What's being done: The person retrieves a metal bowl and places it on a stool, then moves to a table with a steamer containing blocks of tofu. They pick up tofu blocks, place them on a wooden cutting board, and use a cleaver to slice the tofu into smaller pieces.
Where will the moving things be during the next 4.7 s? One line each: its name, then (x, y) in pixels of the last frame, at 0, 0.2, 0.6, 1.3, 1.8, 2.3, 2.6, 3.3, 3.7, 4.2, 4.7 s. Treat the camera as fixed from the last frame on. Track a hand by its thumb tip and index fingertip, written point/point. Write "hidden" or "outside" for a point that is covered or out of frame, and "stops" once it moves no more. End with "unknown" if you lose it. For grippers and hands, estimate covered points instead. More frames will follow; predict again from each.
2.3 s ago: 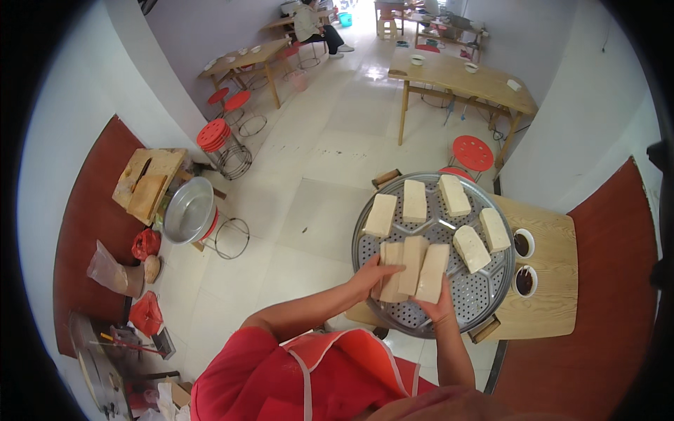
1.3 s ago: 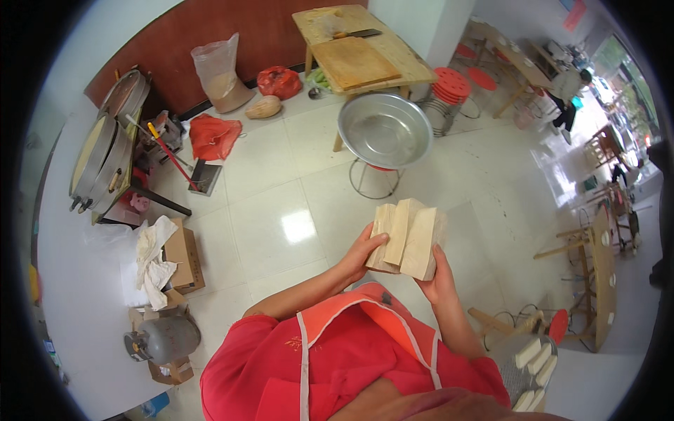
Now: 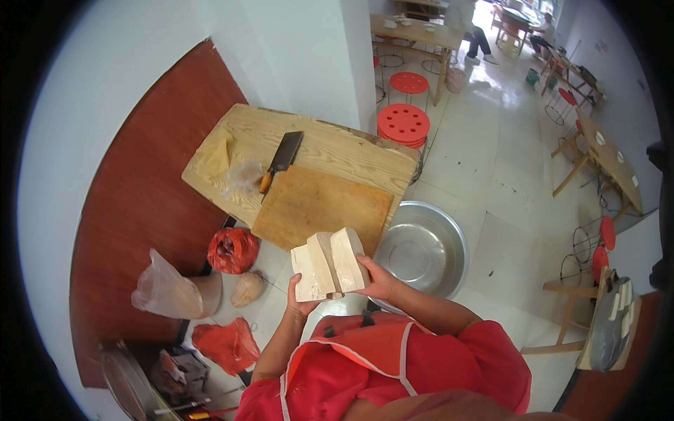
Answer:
stacked pair of tofu blocks: (310, 272) (296, 247) (292, 212) (289, 202) (289, 201) (280, 196) stops
tofu block: (327, 261) (325, 245) (332, 229) (336, 233) (338, 232) (338, 232) (337, 232) (332, 228) (318, 200) stops
tofu block: (350, 259) (346, 242) (347, 229) (353, 234) (365, 219) (359, 215) stops
left hand: (298, 273)/(318, 261) (281, 247)/(300, 237) (280, 205)/(293, 209) (283, 192)/(293, 199) (282, 196)/(285, 196) (273, 194)/(271, 184) (311, 222)/(315, 216) (333, 227)/(336, 224) (320, 206)/(319, 195) (347, 171)/(342, 140) (344, 215)/(340, 205)
right hand: (350, 280)/(343, 259) (343, 267)/(342, 244) (349, 233)/(352, 230) (357, 232)/(362, 235) (367, 222)/(379, 220) (338, 241)/(352, 225) (334, 247)/(350, 238) (327, 231)/(340, 228) (314, 214)/(322, 204) (377, 135)/(379, 128) (359, 234)/(371, 217)

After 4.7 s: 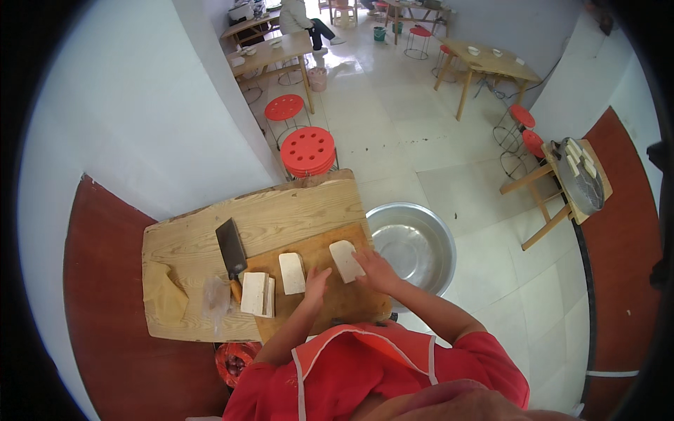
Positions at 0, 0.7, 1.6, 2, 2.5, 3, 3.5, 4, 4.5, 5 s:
tofu block: (347, 261) (347, 261) (343, 256) (334, 267) (336, 283) (330, 282) (337, 286) stops
left hand: (330, 269)/(316, 262) (314, 278)/(291, 257) (292, 270)/(271, 256) (320, 274)/(308, 262) (325, 279)/(323, 274) (327, 276)/(317, 271) (328, 287)/(311, 277) (400, 308)/(394, 295) (440, 292)/(435, 287) (516, 209)/(513, 208)
right hand: (358, 276)/(357, 254) (353, 253)/(362, 229) (340, 266)/(352, 236) (332, 266)/(336, 252) (331, 284)/(331, 271) (382, 283)/(381, 271) (465, 272)/(478, 253) (490, 313)/(496, 296) (539, 305)/(540, 299) (572, 258)/(572, 253)

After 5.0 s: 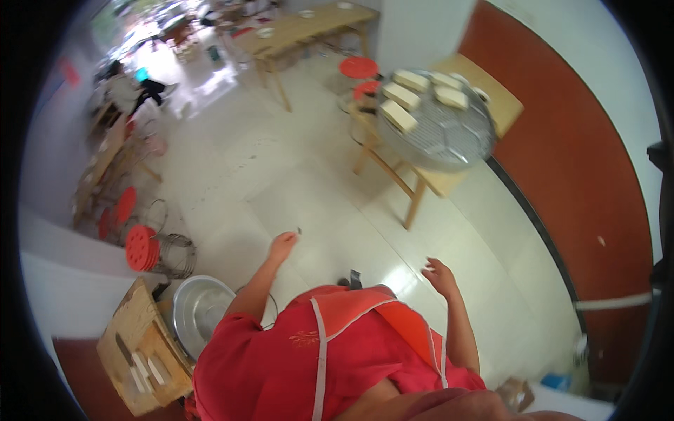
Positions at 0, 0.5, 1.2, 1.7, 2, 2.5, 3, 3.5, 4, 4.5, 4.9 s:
tofu block: (401, 96) (401, 96) (398, 97) (398, 96) (393, 104) (385, 111) (384, 111) (380, 112) (374, 128) (328, 175) (306, 208)
tofu block: (412, 80) (412, 80) (412, 80) (412, 80) (412, 80) (406, 82) (409, 82) (384, 107) (368, 140) (321, 187) (303, 222)
left hand: (296, 238)/(297, 236) (343, 170)/(343, 173) (370, 130)/(370, 135) (395, 97)/(387, 96) (376, 105)/(390, 104) (367, 113)/(380, 112) (367, 113)/(379, 114) (366, 118)/(374, 116) (340, 137)/(361, 127) (294, 192)/(312, 170) (279, 238)/(285, 208)
right hand: (422, 271)/(428, 258) (405, 119)/(413, 102) (397, 105)/(396, 89) (399, 106)/(393, 99) (405, 94)/(406, 75) (408, 93)/(411, 74) (408, 85)/(409, 82) (389, 114)/(387, 97) (399, 123)/(396, 105) (402, 132)/(404, 112) (396, 132)/(403, 108)

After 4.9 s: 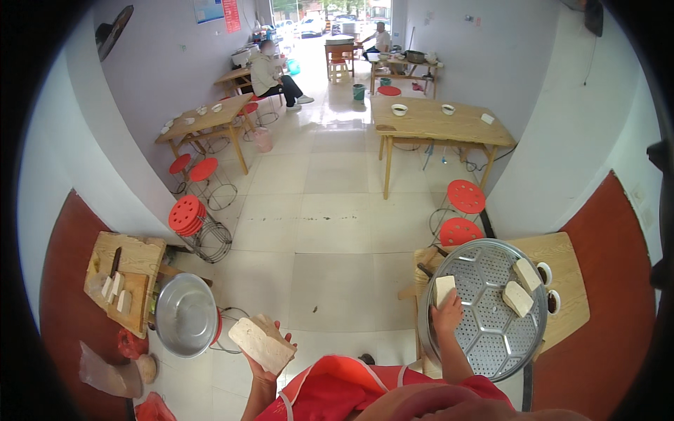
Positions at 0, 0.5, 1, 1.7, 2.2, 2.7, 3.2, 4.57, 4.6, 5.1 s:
tofu block: (271, 339) (257, 350) (167, 393) (134, 401) (106, 378) (90, 334) (87, 307) (94, 275) (94, 274) (106, 255)
tofu block: (260, 345) (251, 361) (164, 401) (133, 406) (102, 383) (88, 337) (84, 309) (92, 276) (92, 276) (108, 252)
tofu block: (445, 293) (449, 285) (434, 289) (162, 316) (123, 312) (123, 287) (121, 278) (126, 257) stops
left hand: (236, 339)/(262, 321) (225, 355)/(249, 335) (153, 395)/(163, 377) (129, 410)/(130, 394) (100, 383)/(103, 371) (85, 335)/(93, 327) (82, 306)/(92, 301) (92, 271)/(100, 270) (93, 270)/(101, 269) (111, 249)/(120, 250)
right hand: (433, 309)/(457, 289) (443, 296)/(459, 276) (435, 287)/(432, 281) (160, 312)/(163, 314) (119, 309)/(123, 305) (119, 283)/(124, 282) (118, 274)/(123, 274) (122, 258)/(130, 251) (121, 257)/(128, 250) (109, 258)/(115, 245)

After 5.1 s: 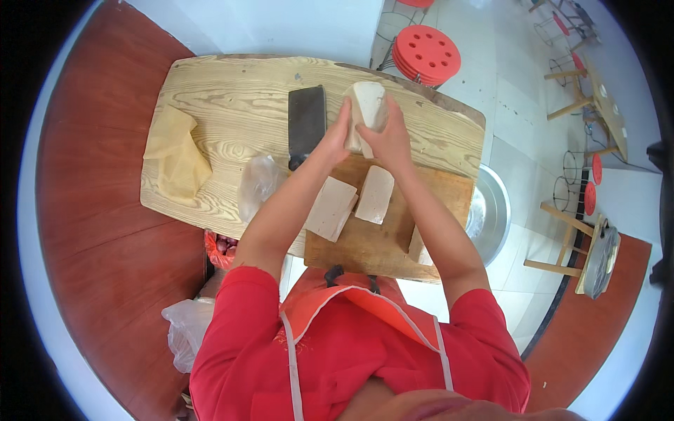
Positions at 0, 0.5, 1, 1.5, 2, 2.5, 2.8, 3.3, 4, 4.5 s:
tofu block: (375, 195) (375, 195) (375, 195) (375, 195) (375, 195) (375, 195) (375, 192) (397, 186) (423, 211) (423, 211)
tofu block: (420, 247) (420, 247) (420, 247) (429, 229) (372, 241) (357, 244) (360, 244) (357, 247) (388, 193) (416, 170)
left hand: (345, 98)/(364, 101) (360, 112)/(346, 109) (385, 164)/(373, 135) (412, 225)/(402, 211) (376, 245)/(366, 228) (359, 253)/(351, 227) (364, 256)/(352, 224) (352, 256)/(361, 239) (385, 194)/(385, 181) (421, 183)/(407, 155)
right hand: (358, 129)/(388, 96) (366, 125)/(392, 98) (431, 180)/(466, 146) (414, 225)/(440, 204) (371, 266)/(377, 229) (366, 185)/(396, 165) (362, 182)/(396, 161) (395, 176)/(405, 157) (499, 117)/(490, 109) (422, 154)/(405, 153)

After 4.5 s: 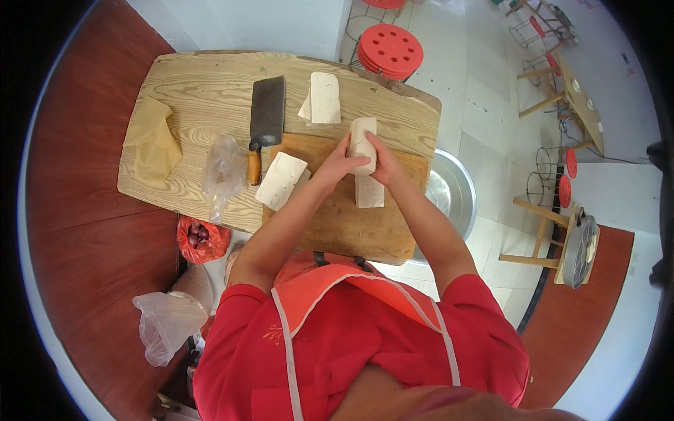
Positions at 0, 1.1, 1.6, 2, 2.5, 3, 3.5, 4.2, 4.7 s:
tofu block: (362, 145) (351, 111) (359, 110) stops
cleaver with wooden handle: (264, 122) (264, 122) (268, 119) (268, 110) (298, 127) (419, 217) (445, 221) (423, 220) (426, 223)
left hand: (368, 157)/(357, 134) (265, 160)/(253, 141) (267, 149)/(254, 125) (262, 137)/(255, 125) (304, 177)/(311, 165) (347, 249)/(352, 212) (428, 211)/(468, 172) (381, 176)/(371, 139) (436, 183)/(438, 136)
right hand: (370, 132)/(356, 133) (345, 117)/(358, 106) (365, 146)/(380, 132) (403, 198)/(420, 186) (356, 195)/(354, 177) (404, 226)/(394, 222) (431, 239)/(429, 231) (415, 241)/(414, 232) (417, 242)/(418, 235)

